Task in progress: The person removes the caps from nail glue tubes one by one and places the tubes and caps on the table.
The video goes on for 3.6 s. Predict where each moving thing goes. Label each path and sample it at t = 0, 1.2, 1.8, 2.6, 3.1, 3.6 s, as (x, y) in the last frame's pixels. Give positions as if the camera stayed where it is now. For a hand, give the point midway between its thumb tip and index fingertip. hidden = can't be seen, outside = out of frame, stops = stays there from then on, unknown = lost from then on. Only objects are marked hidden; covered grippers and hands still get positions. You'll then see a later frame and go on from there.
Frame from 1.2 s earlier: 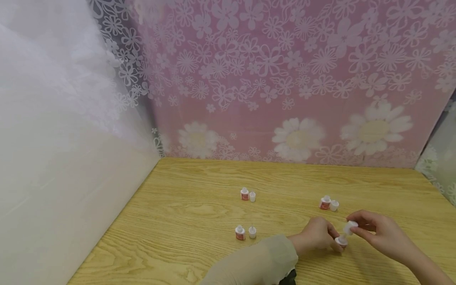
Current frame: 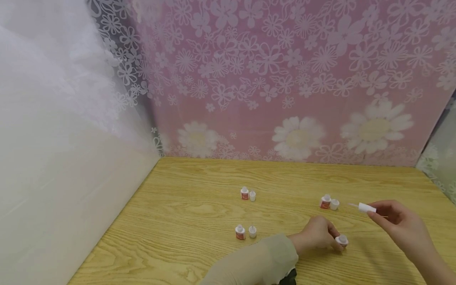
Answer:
white nail glue cap with brush: (366, 208) (364, 211) (362, 222) (353, 233) (350, 237) (349, 238)
right hand: (370, 209) (368, 214) (362, 224) (353, 234) (351, 239) (349, 240)

